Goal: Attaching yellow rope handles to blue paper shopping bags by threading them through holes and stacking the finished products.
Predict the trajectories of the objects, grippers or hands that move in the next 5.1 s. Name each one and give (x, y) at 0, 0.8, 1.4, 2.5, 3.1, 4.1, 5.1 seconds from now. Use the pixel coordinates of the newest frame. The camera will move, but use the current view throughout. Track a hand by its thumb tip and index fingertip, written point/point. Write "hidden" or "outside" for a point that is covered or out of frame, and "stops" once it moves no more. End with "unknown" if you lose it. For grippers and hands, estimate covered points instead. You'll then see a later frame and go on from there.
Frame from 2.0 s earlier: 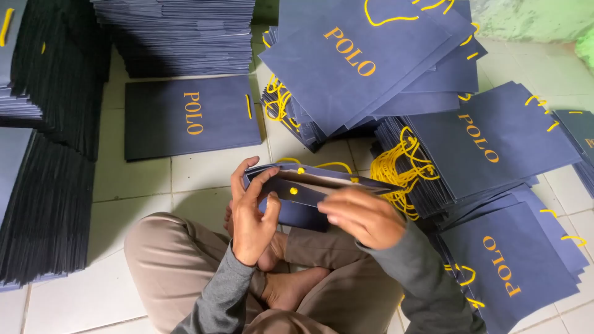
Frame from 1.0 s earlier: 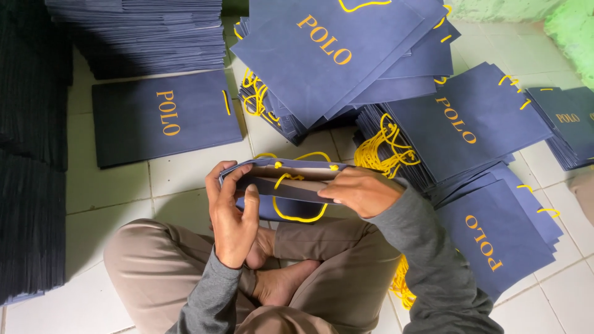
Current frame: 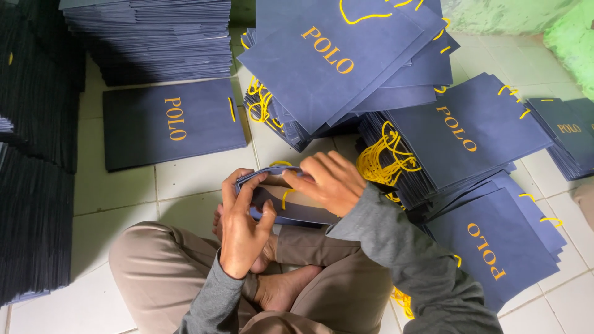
blue POLO paper bag with yellow handles: (295, 197) (304, 201) (311, 203) (306, 213) (288, 206) (256, 104) (179, 124)
left hand: (268, 203)/(265, 174) (262, 202)/(260, 173) (262, 201)/(261, 171) (267, 208)/(271, 176) (274, 199)/(271, 171) (143, 180)/(136, 170) (120, 162)/(105, 160)
right hand: (301, 174)/(289, 174) (341, 192)/(335, 192) (352, 175)/(349, 179) (302, 193)/(294, 188) (306, 236)/(303, 195) (350, 118)/(356, 110) (227, 127)/(243, 114)

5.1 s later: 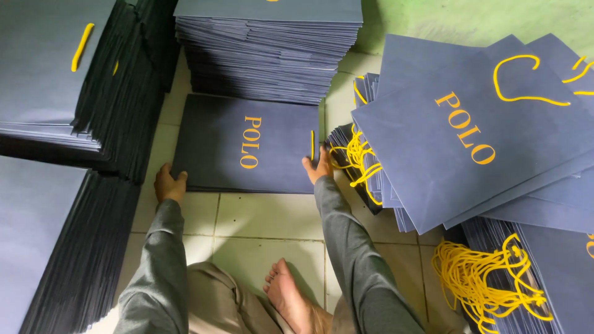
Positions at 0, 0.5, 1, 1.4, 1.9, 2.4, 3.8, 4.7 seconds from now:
blue POLO paper bag with yellow handles: (473, 125) (473, 125) (473, 125) (466, 127) (550, 151) (402, 315) outside outside
left hand: (184, 171)/(169, 165) (183, 172)/(162, 159) (341, 174)/(338, 150) (404, 191)/(394, 155) (402, 184)/(392, 156) (335, 289)/(346, 253) outside outside/(385, 324)
right hand: (302, 158)/(322, 145) (302, 174)/(321, 152) (442, 238)/(447, 228) (490, 163)/(509, 161) (585, 215)/(593, 204) (443, 329)/(449, 324) outside outside

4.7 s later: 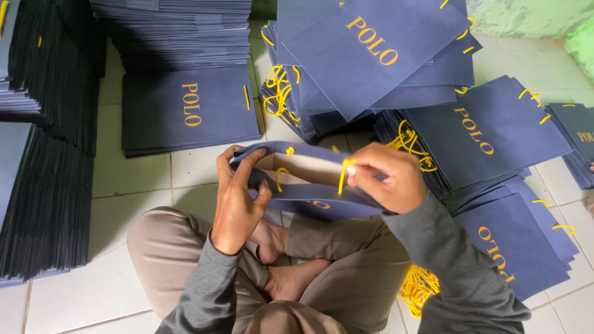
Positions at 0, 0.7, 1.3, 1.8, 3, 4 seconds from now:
blue POLO paper bag with yellow handles: (311, 183) (309, 190) (321, 192) (336, 197) (283, 181) (160, 85)
left hand: (263, 183)/(262, 149) (271, 188)/(274, 153) (271, 185)/(277, 153) (270, 180)/(276, 146) (221, 173)/(200, 149) (122, 151)/(105, 146)
right hand: (350, 174)/(348, 175) (302, 157)/(298, 158) (355, 174)/(354, 175) (372, 162)/(369, 168) (365, 162)/(364, 163) (238, 107)/(246, 100)

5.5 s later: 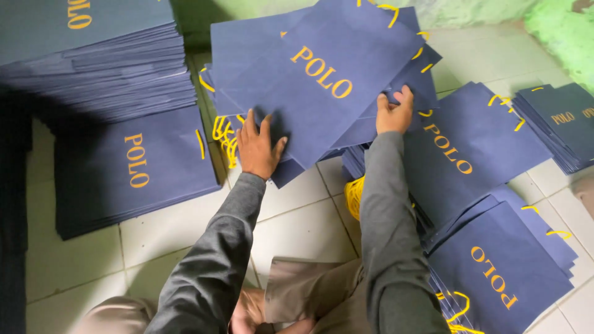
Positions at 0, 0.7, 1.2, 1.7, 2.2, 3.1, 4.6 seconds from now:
blue POLO paper bag with yellow handles: (325, 71) (324, 71) (234, 218) (252, 272) (240, 278) (244, 271) (253, 301)
left hand: (285, 140)/(270, 115) (259, 130)/(243, 110) (112, 205)/(109, 184) (184, 268)/(147, 240) (187, 285)/(196, 266) (185, 276)/(185, 247) (200, 284)/(197, 248)
right hand: (382, 96)/(406, 86) (408, 86)/(421, 80) (313, 234)/(322, 235) (347, 309)/(368, 268) (267, 275)/(253, 272) (287, 270)/(264, 274) (224, 284)/(212, 281)

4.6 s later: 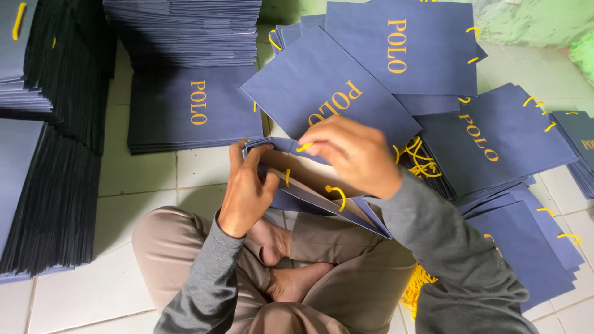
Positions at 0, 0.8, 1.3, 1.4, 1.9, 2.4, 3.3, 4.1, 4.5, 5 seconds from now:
blue POLO paper bag with yellow handles: (314, 188) (323, 190) (301, 181) (297, 180) (246, 97) (143, 63) (183, 81) (185, 92) stops
blue POLO paper bag with yellow handles: (334, 100) (334, 100) (334, 100) (334, 100) (334, 100) (334, 100) (334, 100) (292, 148) (305, 158) (311, 182)
left hand: (269, 174)/(271, 148) (264, 174)/(266, 144) (257, 157)/(261, 139) (256, 155)/(261, 139) (132, 134)/(84, 100) (89, 130)/(68, 131) (167, 122)/(148, 115) (215, 186)/(210, 184) (244, 177)/(223, 154) (270, 145)/(235, 111)
right hand: (311, 147)/(303, 144) (347, 153)/(342, 153) (324, 209)/(315, 165) (319, 220)/(317, 166) (342, 102)/(354, 98) (226, 84)/(233, 81) (252, 124)/(259, 104) (329, 233)/(334, 231) (347, 206)/(347, 203) (381, 240)/(394, 166)

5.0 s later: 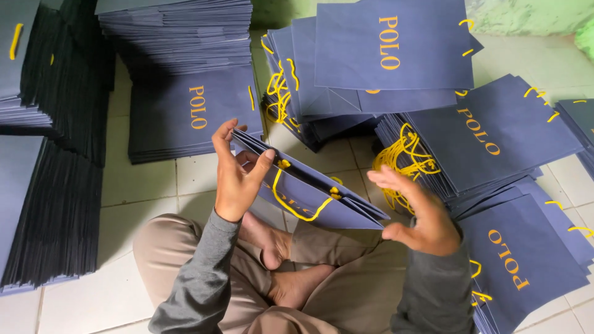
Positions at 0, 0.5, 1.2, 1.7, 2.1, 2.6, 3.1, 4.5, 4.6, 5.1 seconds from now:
blue POLO paper bag with yellow handles: (306, 186) (304, 177) (291, 176) (296, 181) (297, 192) (304, 187) (307, 187) (140, 66) (148, 80) (181, 104)
left hand: (268, 152)/(233, 122) (267, 169)/(276, 157) (254, 165)/(255, 142) (262, 172)/(255, 143) (269, 176)/(264, 146) (269, 171)/(263, 139) (266, 172)/(263, 140) (103, 153)/(87, 148) (105, 154)/(90, 149) (144, 162)/(130, 156)
right hand: (377, 239)/(386, 167) (289, 180)/(287, 179) (334, 199)/(322, 193) (330, 146)/(320, 138) (300, 142)/(295, 146) (326, 172)/(332, 166) (334, 145)/(329, 140) (256, 89)/(256, 88) (251, 102)/(251, 98) (253, 123)/(264, 111)

